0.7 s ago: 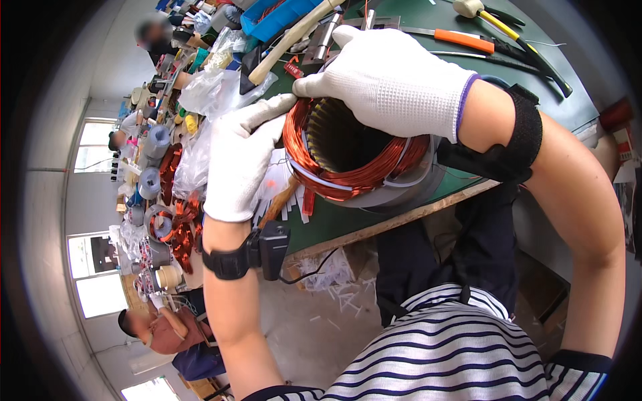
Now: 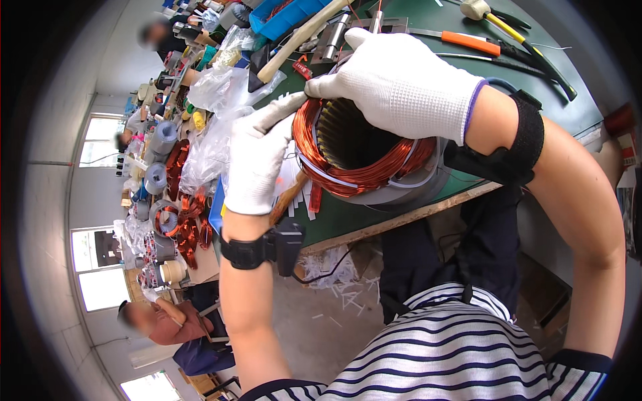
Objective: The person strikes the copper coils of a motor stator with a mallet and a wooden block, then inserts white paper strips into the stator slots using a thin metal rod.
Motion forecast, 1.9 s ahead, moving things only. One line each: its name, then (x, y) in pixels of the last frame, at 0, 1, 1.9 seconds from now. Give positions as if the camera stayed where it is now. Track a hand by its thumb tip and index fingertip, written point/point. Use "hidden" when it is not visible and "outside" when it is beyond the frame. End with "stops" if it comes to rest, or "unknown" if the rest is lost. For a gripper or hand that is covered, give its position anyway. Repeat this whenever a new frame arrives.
white insulation paper sheet: hidden (415, 62) (318, 266)
left hand: (301, 116)/(304, 97) (407, 81)/(404, 80) (311, 261)/(303, 210)
right hand: (364, 82)/(315, 84) (429, 77)/(417, 56) (390, 249)/(369, 244)

